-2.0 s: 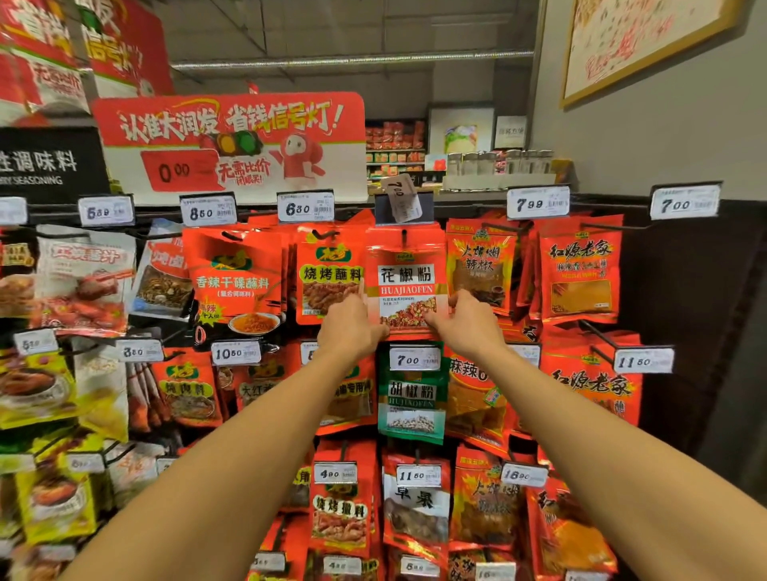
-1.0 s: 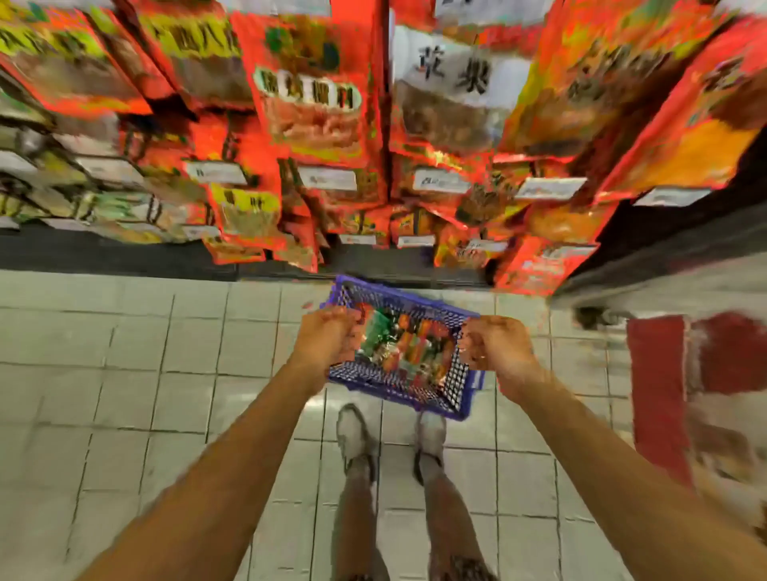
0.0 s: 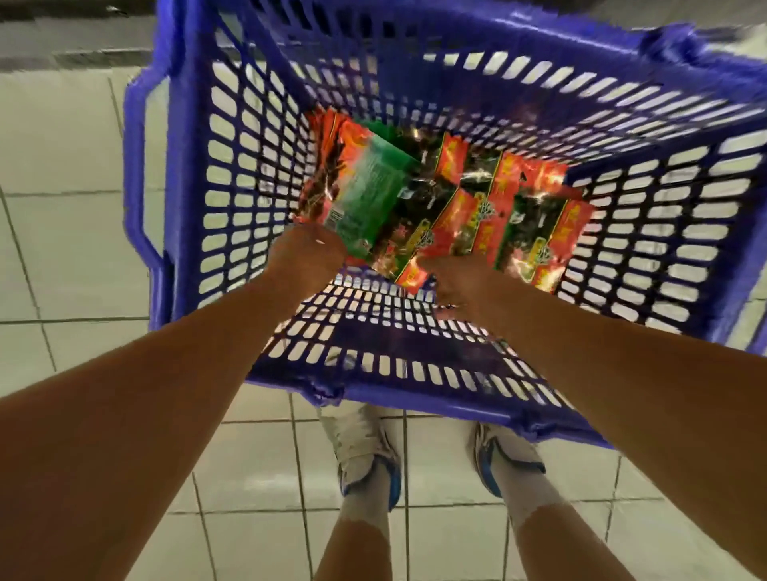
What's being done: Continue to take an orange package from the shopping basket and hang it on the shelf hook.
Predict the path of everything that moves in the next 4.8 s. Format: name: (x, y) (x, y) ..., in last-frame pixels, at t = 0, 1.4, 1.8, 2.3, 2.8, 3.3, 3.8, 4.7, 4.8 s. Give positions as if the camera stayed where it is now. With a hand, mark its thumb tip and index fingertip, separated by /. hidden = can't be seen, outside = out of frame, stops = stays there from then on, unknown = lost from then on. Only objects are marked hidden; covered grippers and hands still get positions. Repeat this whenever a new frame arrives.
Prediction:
orange chili powder packet: (470, 216) (539, 198) outside hidden hidden hidden hidden hidden hidden
orange chili powder packet: (415, 234) (445, 206) (623, 5) hidden hidden hidden hidden hidden hidden
left hand: (339, 252)/(339, 252) (385, 252)/(417, 246) (502, 190)/(604, 136) unknown
right hand: (412, 264)/(425, 271) (496, 231)/(490, 226) unknown

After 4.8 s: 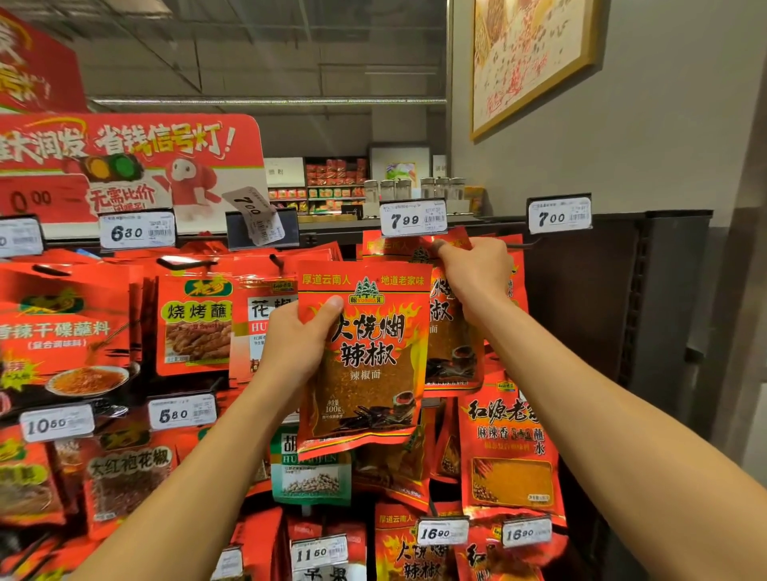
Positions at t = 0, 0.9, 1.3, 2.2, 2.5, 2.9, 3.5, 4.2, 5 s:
orange chili powder packet: (448, 323) (438, 327) (446, 329) (454, 330) (453, 330) (447, 330) (392, 258) hidden hidden
orange chili powder packet: (362, 357) (356, 359) (359, 362) (377, 360) (374, 364) (366, 358) (375, 350) (414, 321) (414, 324)
left hand: (338, 295)/(343, 307) (331, 298)/(337, 306) (331, 297)/(337, 305) (354, 301)/(358, 308) (353, 306)/(358, 314) (344, 297)/(350, 305) (352, 295)/(359, 298) (389, 249)/(388, 271) (382, 263)/(386, 277)
right hand: (435, 235)/(442, 263) (420, 246)/(436, 261) (423, 257)/(431, 259) (412, 231)/(427, 249) (417, 233)/(436, 257) (419, 278)/(425, 280) (405, 259)/(422, 268) (426, 240)/(434, 257) (423, 261)/(426, 276)

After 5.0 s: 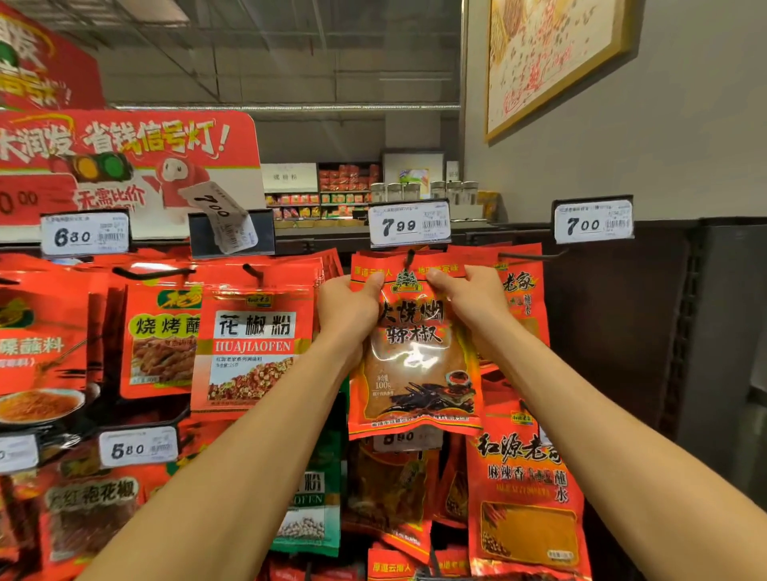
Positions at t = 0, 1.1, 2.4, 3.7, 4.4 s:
orange chili powder packet: (415, 345) (398, 310) hidden hidden hidden
left hand: (379, 274)/(384, 291) (368, 285)/(378, 282) outside outside outside
right hand: (427, 272)/(430, 290) (437, 280)/(429, 281) outside outside outside

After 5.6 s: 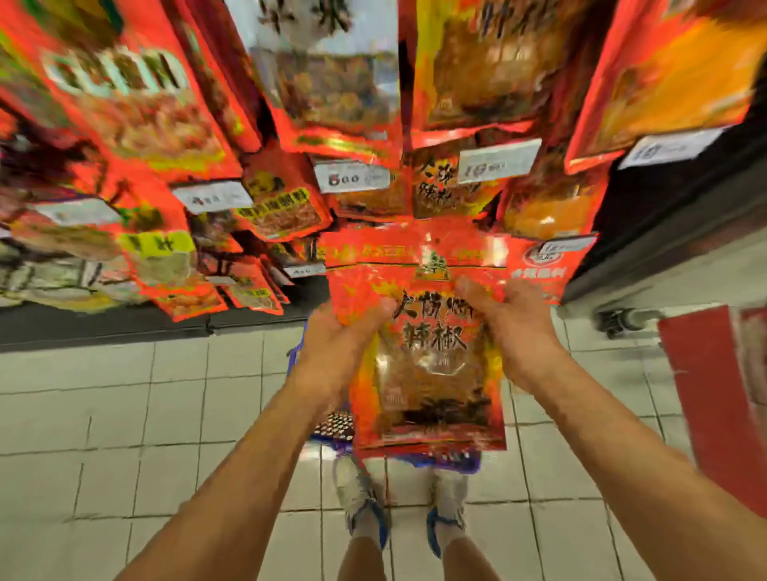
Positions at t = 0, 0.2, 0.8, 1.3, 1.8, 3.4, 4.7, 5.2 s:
orange chili powder packet: (434, 347) (481, 241) hidden hidden hidden hidden hidden hidden
orange chili powder packet: (350, 287) (283, 205) hidden hidden hidden hidden hidden hidden
left hand: (399, 305)/(396, 305) (324, 96)/(367, 155) unknown
right hand: (449, 280)/(451, 282) (549, 119)/(546, 104) unknown

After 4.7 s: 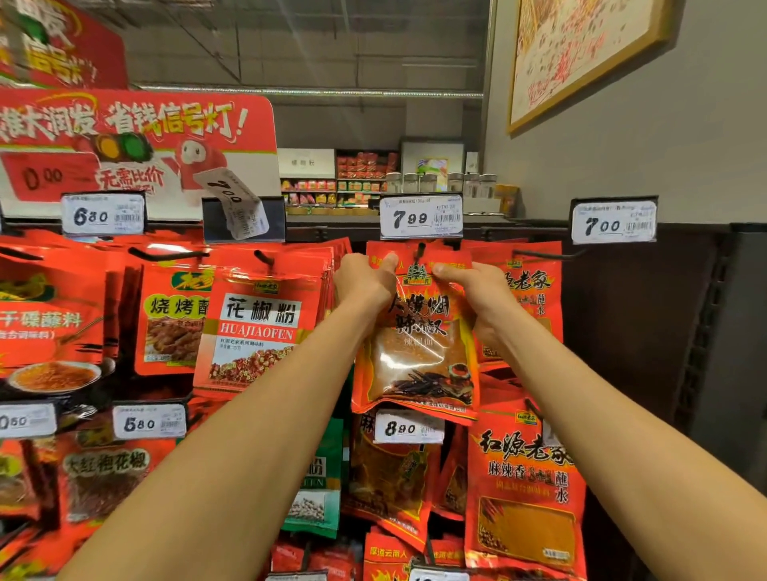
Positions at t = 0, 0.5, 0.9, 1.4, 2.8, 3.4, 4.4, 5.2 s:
orange chili powder packet: (417, 333) (412, 306) (411, 305) (398, 284) stops
left hand: (390, 250)/(380, 274) (379, 265)/(375, 264) (378, 264)/(383, 269) (309, 357)/(326, 366) outside outside outside outside
right hand: (427, 273)/(452, 279) (423, 257)/(441, 256) (450, 270)/(451, 265) (454, 386)/(441, 394) outside outside outside outside

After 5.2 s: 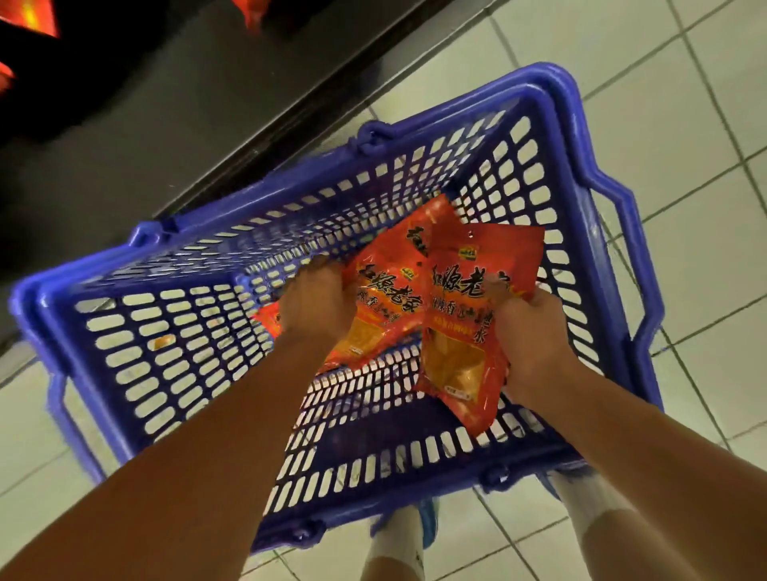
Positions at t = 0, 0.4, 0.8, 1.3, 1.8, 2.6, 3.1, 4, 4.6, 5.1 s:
orange-red spicy dip seasoning packet: (470, 317) (515, 308) hidden hidden hidden hidden hidden hidden hidden hidden
orange-red spicy dip seasoning packet: (378, 297) (339, 292) hidden hidden hidden hidden hidden hidden hidden hidden
left hand: (356, 278)/(341, 274) (298, 320)/(311, 329) unknown
right hand: (481, 279)/(468, 291) (544, 234)/(519, 248) unknown

